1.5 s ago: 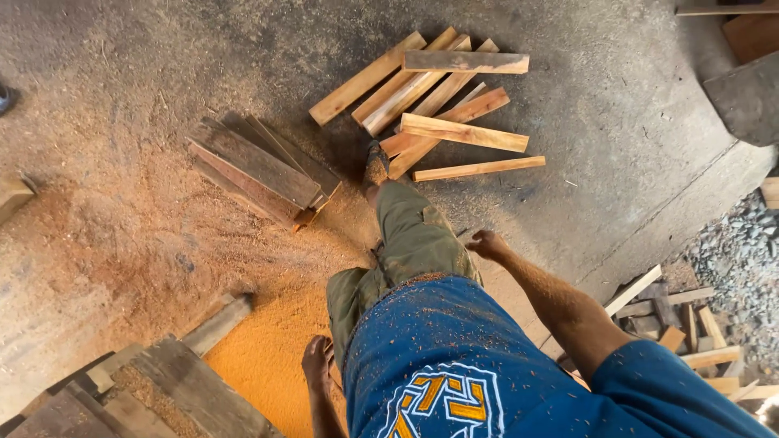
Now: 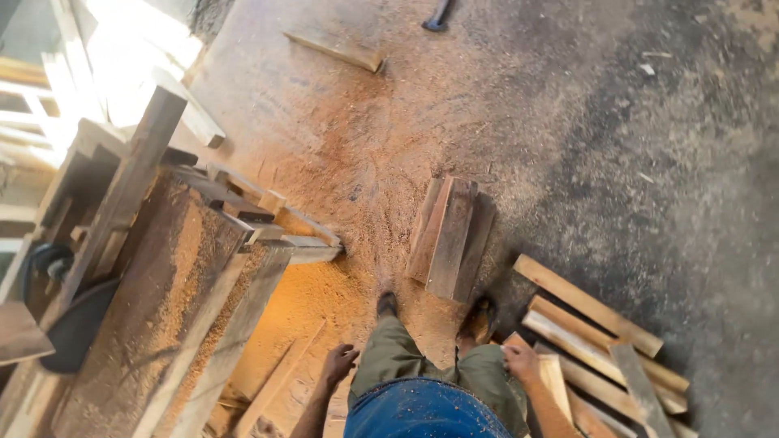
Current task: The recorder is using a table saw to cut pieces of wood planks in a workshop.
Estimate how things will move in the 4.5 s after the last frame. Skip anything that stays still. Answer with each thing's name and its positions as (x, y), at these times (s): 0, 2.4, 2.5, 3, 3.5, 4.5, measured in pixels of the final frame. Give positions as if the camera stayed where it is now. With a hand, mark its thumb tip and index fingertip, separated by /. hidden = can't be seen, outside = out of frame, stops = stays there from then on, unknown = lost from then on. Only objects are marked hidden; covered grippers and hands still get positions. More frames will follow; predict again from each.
thick wooden plank with a weathered gray face: (335, 50) (195, 35) (201, 40) (253, 99) (70, 74) (52, 191)
left hand: (362, 348)/(358, 344) (328, 169)/(330, 174) (323, 161)/(327, 166) (276, 129)/(286, 123) (194, 121)/(191, 103) (185, 267)/(208, 277)
right hand: (501, 347)/(501, 349) (272, 80)/(285, 98) (276, 80)/(294, 95) (375, 51)/(352, 46) unknown

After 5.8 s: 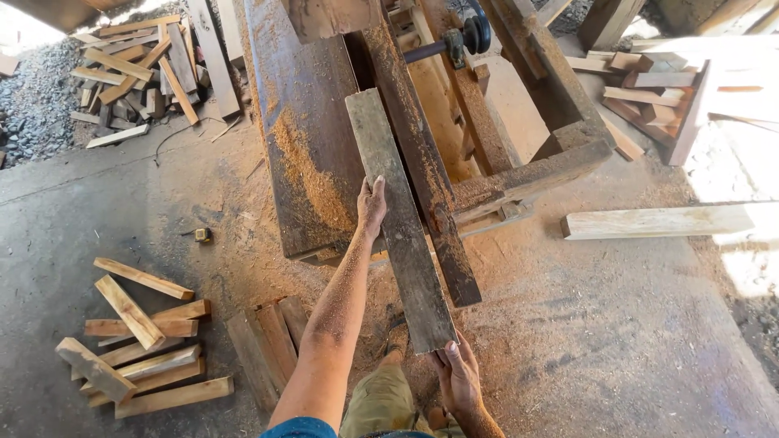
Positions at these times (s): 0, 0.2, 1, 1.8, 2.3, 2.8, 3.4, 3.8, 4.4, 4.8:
thick wooden plank with a weathered gray face: (399, 219) (399, 217) (398, 212) (398, 207) (398, 204) (399, 200) (396, 197) (395, 194) stops
left hand: (381, 178)/(366, 177) (382, 175)/(366, 174) (376, 171)/(373, 168) (377, 166)/(373, 164) (377, 162)/(371, 163) (379, 159)/(366, 162) (374, 157)/(375, 158) (374, 155)/(375, 157) (373, 152)/(376, 155) (371, 151)/(366, 152)
right hand: (454, 341)/(449, 328) (455, 338)/(451, 327) (446, 333)/(451, 324) (446, 330)/(453, 322) (446, 327)/(455, 321) (445, 325)/(455, 321) (443, 320)/(453, 314) (443, 317)/(451, 310) (439, 314)/(451, 309) (438, 313)/(447, 304)

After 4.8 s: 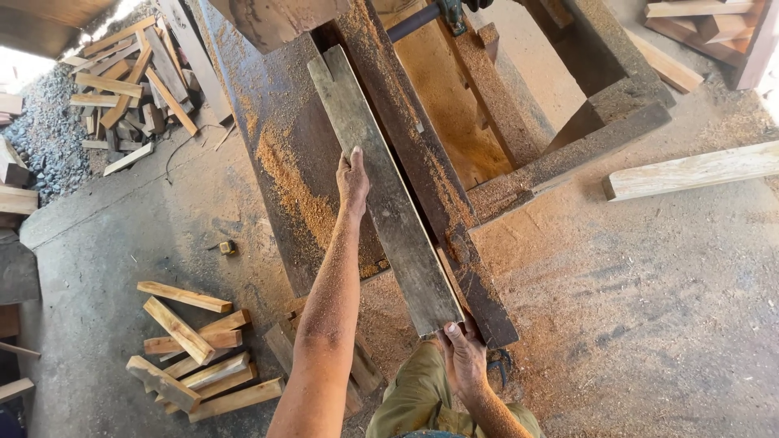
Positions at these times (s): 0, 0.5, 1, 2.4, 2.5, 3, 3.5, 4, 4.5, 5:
thick wooden plank with a weathered gray face: (385, 190) (387, 191) (393, 183) (362, 184) (356, 183) (362, 174) stops
left hand: (355, 148)/(351, 146) (359, 145)/(362, 142) (430, 319)/(403, 289) (396, 284)/(378, 266) (394, 283)/(377, 264) (394, 275)/(375, 259) (393, 268)/(375, 252) (393, 263)/(375, 247) stops
right hand: (452, 326)/(463, 308) (456, 322)/(462, 304) (470, 308)/(462, 307) (435, 299)/(417, 266) (433, 296)/(415, 264) (431, 288)/(414, 257) (427, 287)/(413, 252) (425, 283)/(412, 246) stops

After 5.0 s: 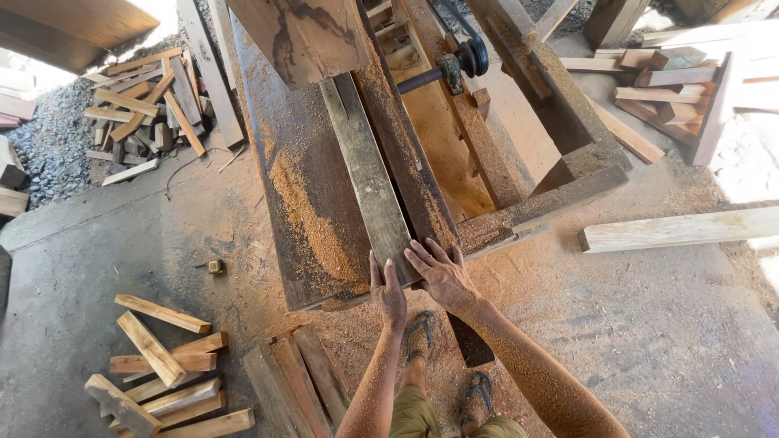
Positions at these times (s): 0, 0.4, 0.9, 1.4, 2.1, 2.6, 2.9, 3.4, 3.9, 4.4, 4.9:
thick wooden plank with a weathered gray face: (368, 178) (368, 179) (370, 174) (367, 173) (368, 172) (367, 167) (369, 166) (365, 164) (366, 164) (362, 166) (359, 163)
left hand: (387, 262)/(371, 249) (377, 252)/(368, 241) (378, 246)/(366, 234) (377, 245)/(366, 232) (376, 241)/(365, 227) (375, 234)/(364, 221) (375, 231)/(360, 220) (372, 230)/(359, 218) (371, 227)/(359, 215) (368, 224)/(356, 212) (369, 214)/(355, 203)
right hand: (414, 286)/(406, 249) (414, 281)/(407, 244) (411, 283)/(406, 242) (413, 276)/(404, 240) (418, 267)/(402, 237) (417, 259)/(400, 230) (411, 264)/(404, 233) (409, 262)/(400, 233) (409, 259)/(399, 231) (406, 253)/(396, 227) (407, 244)/(392, 218)

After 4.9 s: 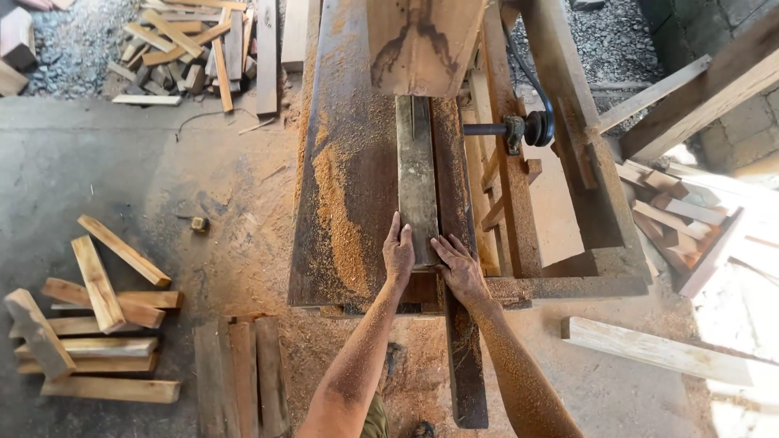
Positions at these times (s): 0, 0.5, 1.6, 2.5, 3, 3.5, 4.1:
left hand: (407, 226)/(395, 211) (405, 223)/(394, 209) (408, 218)/(398, 205) (411, 212)/(401, 198) (411, 209)/(401, 196) stops
right hand: (436, 266)/(431, 238) (436, 263)/(429, 235) (438, 258)/(437, 230) (439, 253)/(438, 225) (439, 249)/(439, 220) (440, 248)/(439, 220) (441, 241)/(438, 217)

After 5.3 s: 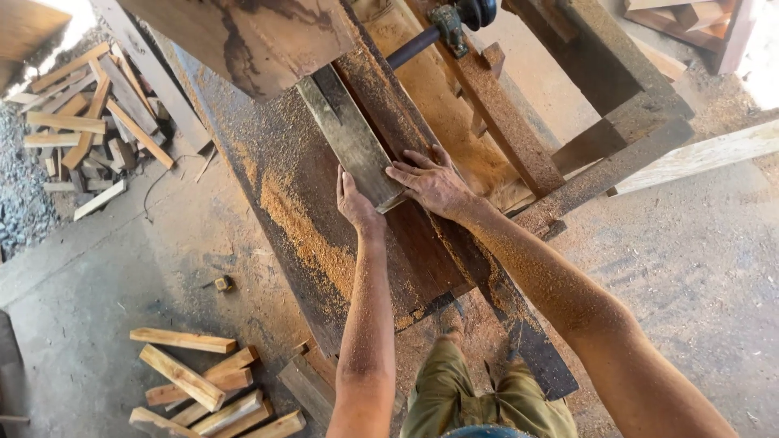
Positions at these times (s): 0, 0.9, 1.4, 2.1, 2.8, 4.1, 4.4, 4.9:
left hand: (343, 174)/(339, 163) (343, 170)/(339, 159) (343, 165)/(336, 154) (341, 158)/(335, 148) (341, 156)/(334, 145) (337, 142)/(330, 131) (336, 139)/(330, 129) (333, 132)/(327, 121)
right hand: (400, 198)/(385, 168) (396, 192)/(385, 164) (394, 186)/(384, 158) (393, 180)/(382, 152) (391, 176)/(381, 149) (385, 162)/(376, 136) (383, 158)/(374, 131) (380, 149)/(371, 124)

